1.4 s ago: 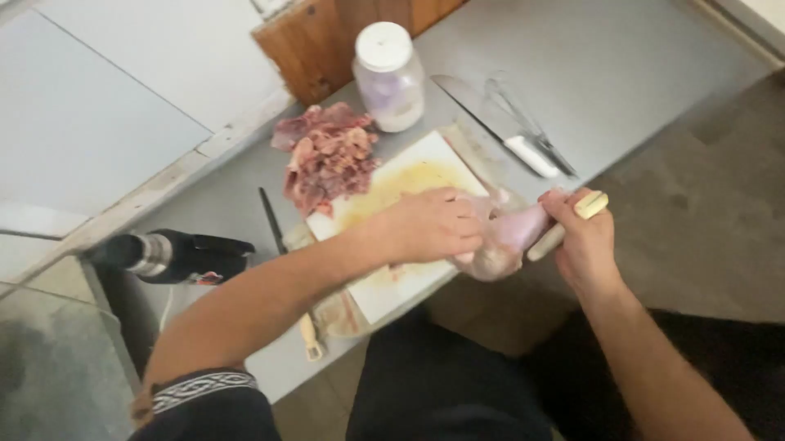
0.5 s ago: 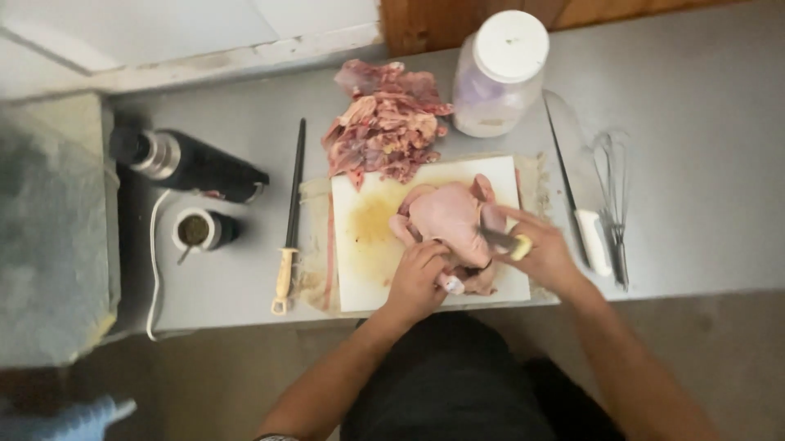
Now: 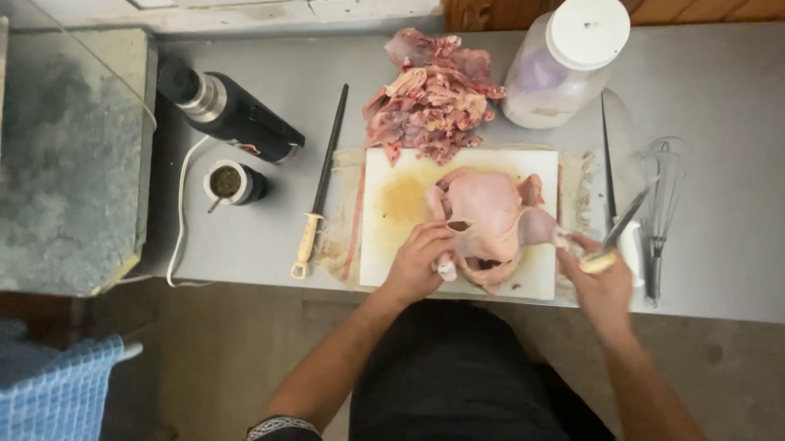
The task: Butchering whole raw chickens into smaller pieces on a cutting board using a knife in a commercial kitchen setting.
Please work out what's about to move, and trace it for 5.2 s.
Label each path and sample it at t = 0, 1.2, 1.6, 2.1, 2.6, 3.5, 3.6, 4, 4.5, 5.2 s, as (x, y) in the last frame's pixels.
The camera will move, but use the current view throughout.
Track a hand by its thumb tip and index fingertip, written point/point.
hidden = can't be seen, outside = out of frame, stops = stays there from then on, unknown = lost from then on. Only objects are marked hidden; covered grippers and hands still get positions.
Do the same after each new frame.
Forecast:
boning knife with cream handle: (611, 241) (517, 231) (518, 244) (493, 288) (612, 258) (502, 260) (502, 249) (507, 232) (495, 238) (618, 269)
raw chicken body: (486, 223) (471, 221) (481, 221) (476, 227) (470, 225) (463, 221) (463, 217) (462, 218) (465, 217) (446, 225)
left hand: (460, 258)/(455, 253) (515, 252)/(510, 195) (493, 247)/(502, 193) (485, 234)/(498, 190) (458, 236)/(489, 193) (438, 223)/(486, 202) (438, 219)/(487, 202) (437, 219)/(484, 206) (446, 220)/(492, 194) (438, 255)/(407, 211)
right hand: (556, 256)/(576, 242) (515, 274)/(525, 242) (508, 277)/(521, 245) (492, 308)/(497, 281) (647, 292)/(636, 260) (546, 266)/(520, 251) (547, 259)/(518, 244) (540, 234)/(515, 223) (516, 255)/(512, 249) (618, 292)/(628, 277)

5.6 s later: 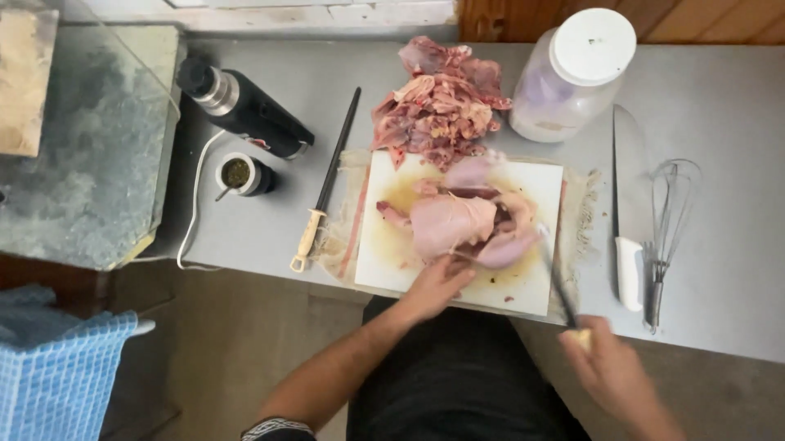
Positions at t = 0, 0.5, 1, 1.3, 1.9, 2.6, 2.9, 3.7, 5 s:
boning knife with cream handle: (570, 315) (488, 310) (468, 271) (478, 307) (541, 213) (558, 244) (558, 244) (538, 220) (591, 247)
raw chicken body: (460, 225) (474, 225) (467, 221) (469, 225) (464, 230) (447, 229) (463, 219) (423, 225) (512, 211)
left hand: (473, 274)/(471, 259) (499, 226)/(477, 228) (473, 230)/(462, 229) (475, 232)/(467, 226) (448, 249)/(471, 208) (412, 209)/(411, 183) (383, 191)/(401, 182) (394, 239)/(395, 242) (562, 191)/(579, 185)
right hand: (565, 343)/(578, 331) (480, 338)/(492, 333) (462, 280)/(475, 285) (475, 330)/(485, 333) (548, 251)/(557, 227) (482, 250)/(482, 238) (478, 283)/(482, 271) (560, 250)/(566, 222) (595, 256)/(574, 233)

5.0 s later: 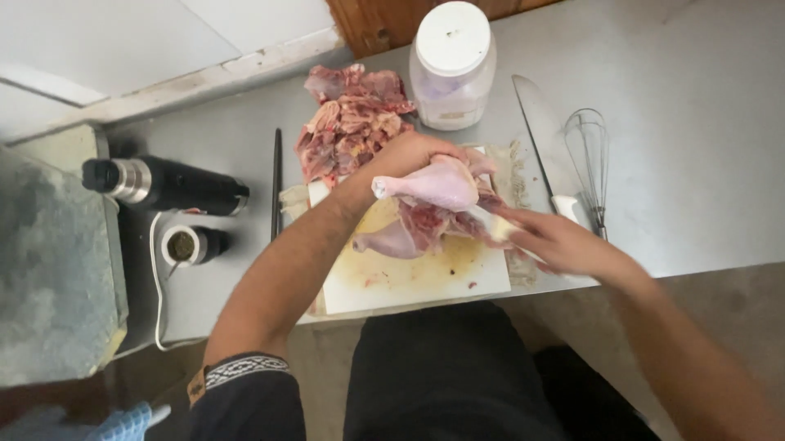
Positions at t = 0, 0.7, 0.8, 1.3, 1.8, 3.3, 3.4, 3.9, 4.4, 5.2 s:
boning knife with cream handle: (497, 227) (474, 323) (447, 310) (369, 257) (356, 262) (372, 248) (376, 248) (397, 263) (367, 245) (389, 245)
raw chicken body: (442, 206) (470, 199) stops
chicken leg quarter: hidden hidden hidden hidden hidden hidden hidden hidden (336, 275) (342, 231)
left hand: (463, 180)/(479, 169) (355, 228)/(336, 221) (368, 244)/(360, 239) (355, 265)/(334, 246) (350, 270)/(339, 252) (357, 262)/(349, 248) (354, 262)/(346, 245) (350, 262)/(342, 246) (336, 273)/(325, 260) (332, 247)/(308, 215)
right hand: (513, 231)/(495, 212) (501, 343)/(490, 330) (480, 331)/(473, 323) (395, 281)/(418, 276) (380, 287)/(410, 290) (395, 271)/(417, 265) (401, 271)/(418, 260) (426, 299)/(433, 282) (383, 265)/(407, 254) (410, 274)/(434, 265)

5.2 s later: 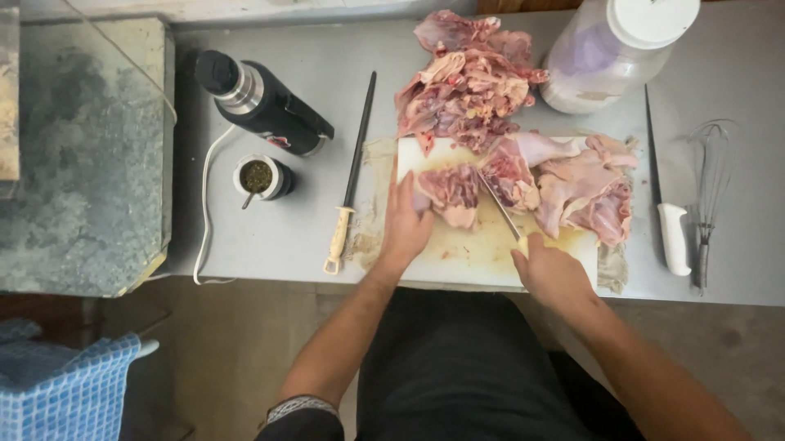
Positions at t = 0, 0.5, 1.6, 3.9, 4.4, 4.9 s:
boning knife with cream handle: (508, 220) (497, 266) (527, 295) outside outside outside
chicken leg quarter: (446, 196) (434, 201) (450, 199) (652, 248) outside outside
chicken leg quarter: (519, 165) (519, 165) (519, 165) (623, 298) outside outside
left hand: (429, 211)/(411, 172) (436, 238)/(433, 233) (451, 139)/(430, 103) (666, 315)/(667, 277) outside outside
right hand: (512, 255)/(533, 251) (507, 294)/(524, 282) (533, 328)/(556, 329) outside outside outside

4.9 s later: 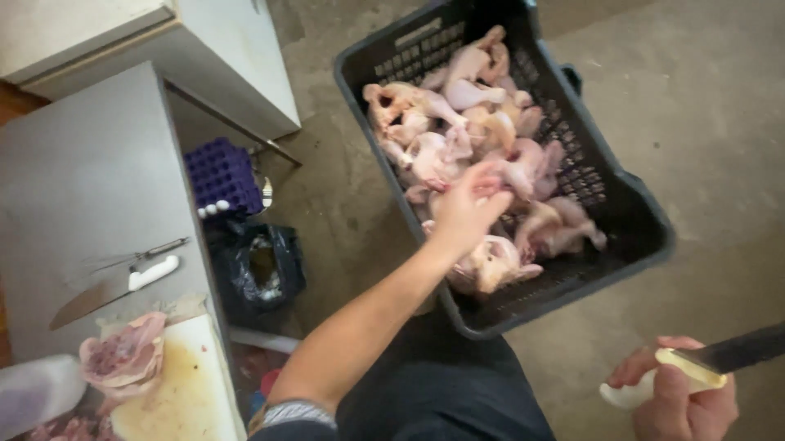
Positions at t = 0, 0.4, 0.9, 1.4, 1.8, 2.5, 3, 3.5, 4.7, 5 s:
boning knife with cream handle: (702, 363) outside (201, 304) (154, 332) (162, 339) (139, 359) (141, 389) (173, 355) (135, 412) (128, 429)
raw chicken body: (124, 358) (124, 358) (138, 339) (112, 349) (127, 410) (112, 431) outside (138, 426) (141, 421) outside
left hand: (501, 198)/(490, 166) (176, 262)/(165, 258) (102, 339)/(105, 332) (133, 383)/(125, 360) (150, 420)/(133, 415) (148, 435)/(121, 433) outside outside/(157, 440) (113, 422)/(97, 422) outside
right hand: (672, 359)/(662, 343) (459, 220)/(459, 220) (201, 333)/(214, 344) (167, 354)/(184, 354) (173, 331)/(176, 311) (141, 360)/(144, 338) (129, 372)/(133, 360) (174, 350)/(174, 335) (142, 428)/(165, 412) outside/(136, 429)

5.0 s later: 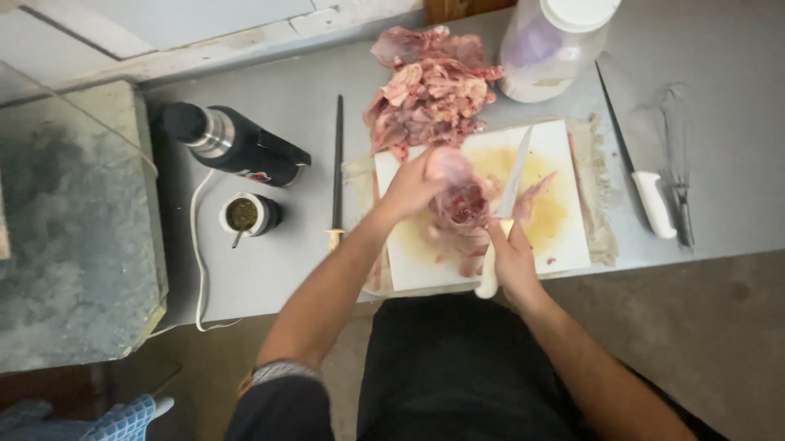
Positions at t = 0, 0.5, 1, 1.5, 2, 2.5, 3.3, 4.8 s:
boning knife with cream handle: (504, 220) (542, 255) (496, 221) (518, 241) (507, 241) (515, 269) (509, 240) (532, 214)
raw chicken body: (461, 202) (451, 217) (454, 202) (458, 201) (461, 194) (468, 190) (475, 181) (500, 230)
left hand: (453, 187)/(444, 148) (442, 252)/(427, 223) (453, 233)/(437, 210) (463, 229)/(440, 209) (460, 218)/(445, 207) (471, 215)/(449, 190) (475, 211)/(454, 183) (532, 188)/(509, 175)
right hand: (489, 221)/(492, 215) (541, 266)/(546, 245) (499, 238)/(512, 232) (512, 260)/(538, 264) (498, 261)/(517, 272) (515, 290)/(528, 292) (521, 267)/(525, 262) (528, 214)/(522, 216)

